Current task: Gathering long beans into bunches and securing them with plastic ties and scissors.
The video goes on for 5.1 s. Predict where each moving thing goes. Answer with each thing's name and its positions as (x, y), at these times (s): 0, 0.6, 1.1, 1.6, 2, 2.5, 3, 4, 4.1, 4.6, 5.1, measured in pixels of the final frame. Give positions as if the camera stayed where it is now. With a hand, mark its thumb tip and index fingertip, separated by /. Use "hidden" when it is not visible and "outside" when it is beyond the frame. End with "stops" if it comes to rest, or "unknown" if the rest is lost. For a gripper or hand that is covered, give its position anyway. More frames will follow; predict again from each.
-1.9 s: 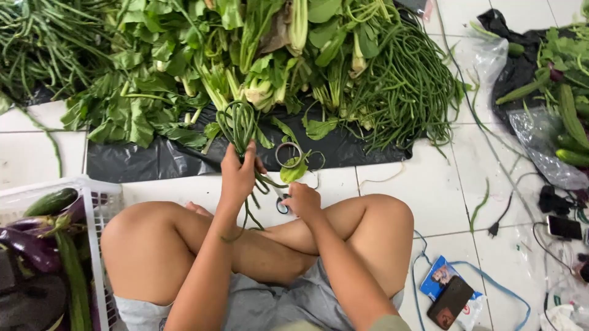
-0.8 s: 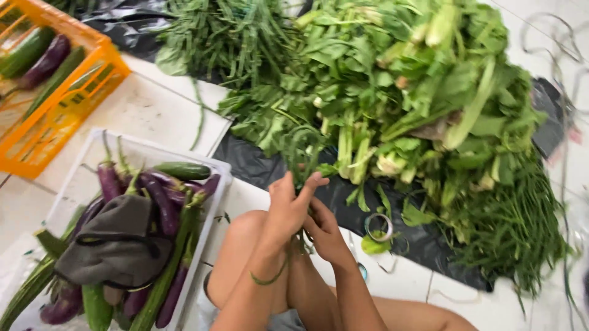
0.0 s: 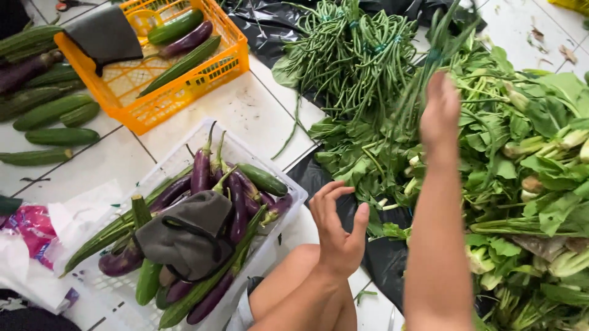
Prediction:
tied bunch of long beans: (433, 60) (372, 61) hidden hidden hidden hidden hidden hidden hidden hidden hidden
left hand: (364, 208)/(353, 190) (378, 222)/(370, 209) (465, 319)/(452, 292) outside outside outside outside outside outside outside outside
right hand: (444, 71)/(445, 74) (380, 221)/(370, 206) (461, 311)/(450, 291) outside outside outside outside outside outside outside outside

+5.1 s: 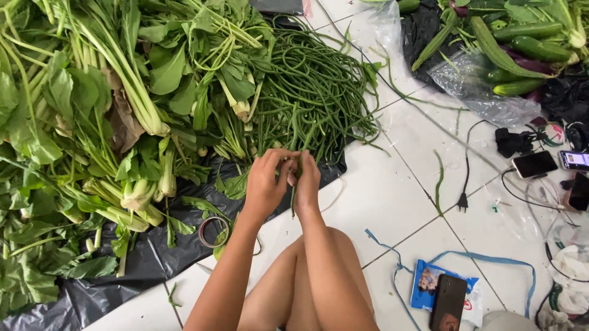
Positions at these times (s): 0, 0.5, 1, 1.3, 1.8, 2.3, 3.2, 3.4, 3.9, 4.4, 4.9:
looped bunch of long beans: (297, 158) (308, 164) (318, 156) (316, 156) (314, 158) (291, 160) (346, 157) (342, 151) (323, 145) (297, 157) (340, 151)
left hand: (290, 160)/(295, 156) (309, 177)/(297, 154) (282, 145)/(275, 139) (278, 144)/(274, 138) (281, 151)/(276, 150) (278, 201)/(277, 196) (262, 192)/(269, 191) (273, 179)/(271, 178) (270, 158)/(268, 156) (279, 198)/(279, 190) (277, 176)/(283, 177)
right hand: (307, 151)/(292, 157) (319, 155)/(309, 159) (322, 151)/(314, 152) (317, 151)/(310, 152) (313, 151)/(307, 153) (283, 158)/(280, 169) (342, 153)/(329, 170) (334, 149)/(325, 157) (313, 144)/(306, 152) (293, 154)/(286, 168) (331, 153)/(321, 164)

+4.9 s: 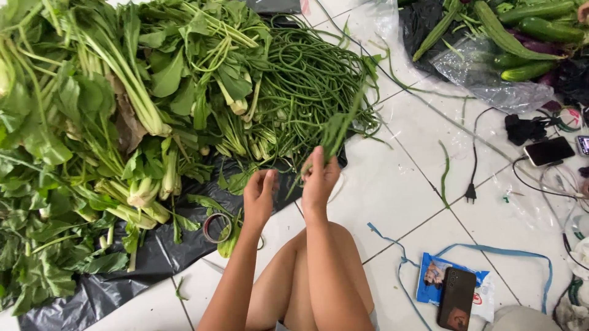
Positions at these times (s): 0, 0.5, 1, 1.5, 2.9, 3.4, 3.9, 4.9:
looped bunch of long beans: (329, 145) (335, 147) (334, 145) (315, 149) (194, 272) (142, 299) (47, 275) (74, 232)
left hand: (270, 173)/(277, 174) (288, 130)/(282, 126) (291, 130)/(285, 138) (269, 156)/(271, 172) outside/(130, 313) (141, 330)/outside (30, 290)/(59, 314) (31, 282)/(58, 294)
right hand: (321, 148)/(311, 159) (330, 141)/(320, 150) (328, 142)/(319, 151) (308, 147)/(302, 156) (182, 274)/(183, 283) (131, 310)/(129, 303) (201, 231)/(203, 203) (165, 238)/(159, 227)

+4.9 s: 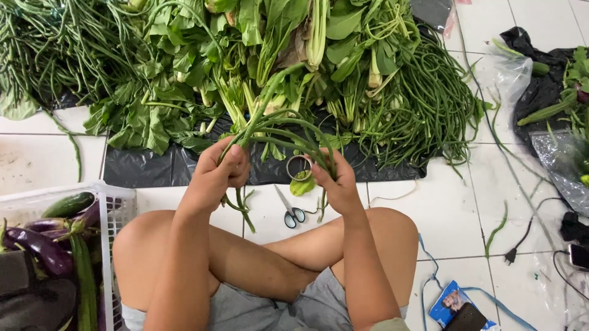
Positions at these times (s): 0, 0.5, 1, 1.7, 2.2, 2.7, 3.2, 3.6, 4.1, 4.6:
looped bunch of long beans: (267, 124) (255, 120) (272, 149) (286, 156) (288, 165) (288, 167) (287, 172) (287, 180) (284, 167) (286, 152)
left hand: (237, 143)/(244, 163) (210, 147)/(232, 158) (237, 164)/(242, 183) (265, 170)/(268, 187) (275, 181)/(267, 193) (275, 176)/(273, 196) (264, 184)/(252, 201) (270, 191)/(257, 212) (268, 172)/(258, 193) (267, 158)/(274, 161)
right hand: (313, 166)/(308, 155) (323, 162)/(311, 173) (330, 157)/(305, 157) (300, 187)/(310, 141) (299, 182)/(305, 180) (305, 182)/(316, 190) (369, 162)/(339, 138) (362, 180)/(337, 143) (285, 184)/(285, 183) (297, 172)/(294, 181)

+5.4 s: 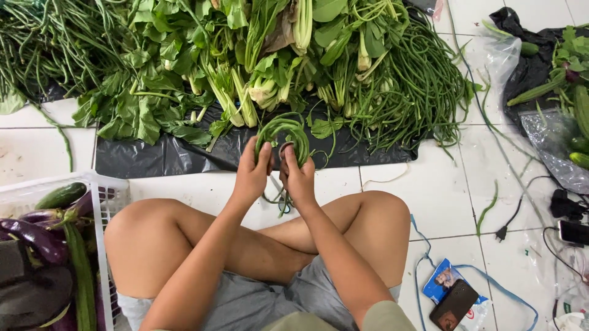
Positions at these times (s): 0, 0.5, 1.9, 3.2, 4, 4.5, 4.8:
looped bunch of long beans: (281, 138) (282, 145) (237, 147) (257, 154) (270, 156) stops
roll of green tape: hidden hidden (290, 150) (270, 173) (271, 181) stops
left hand: (267, 145)/(275, 144) (288, 156)/(277, 142) (252, 148)/(247, 160) (274, 162)/(263, 167) (282, 174)/(270, 171) (281, 172)/(274, 165) (282, 174)/(275, 164)
right hand: (292, 149)/(284, 159) (294, 149)/(282, 138) (288, 163)/(289, 162) (293, 150)/(290, 149) (283, 164)/(287, 162) (282, 163)/(291, 167) (285, 164)/(289, 167)

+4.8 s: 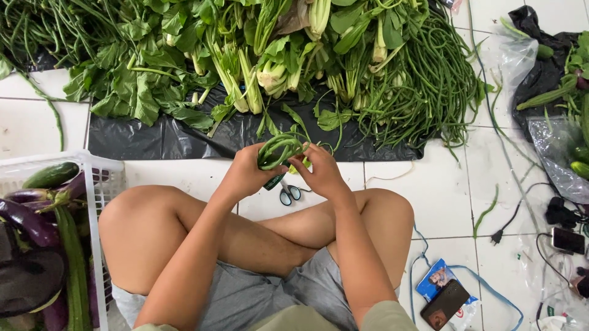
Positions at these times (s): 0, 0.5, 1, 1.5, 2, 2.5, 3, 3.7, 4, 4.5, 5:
looped bunch of long beans: (276, 153) (266, 148) (249, 146) (257, 147) (269, 158) (272, 162) (272, 161) (279, 153) (256, 172) (203, 237) (231, 240)
roll of green tape: (274, 180) (292, 155) (294, 163) (286, 162) (278, 179) (275, 174) (276, 177) (279, 177) (255, 203) (219, 277) (237, 267)
left hand: (287, 171)/(280, 160) (279, 166)/(275, 161) (275, 158)/(258, 165) (271, 158)/(263, 160) (270, 173)/(259, 164) (268, 173)/(263, 166) (272, 172)/(268, 166) (270, 150)/(272, 168) (232, 171)/(242, 196) (148, 296)/(168, 290) (185, 292)/(201, 283)
right hand: (290, 160)/(294, 164) (326, 137)/(323, 141) (344, 142)/(340, 147) (304, 154)/(302, 155) (278, 160)/(276, 163) (274, 157)/(273, 161) (275, 152)/(269, 155) (286, 161)/(271, 145) (297, 175)/(284, 181) (229, 228)/(218, 215) (243, 225)/(232, 224)

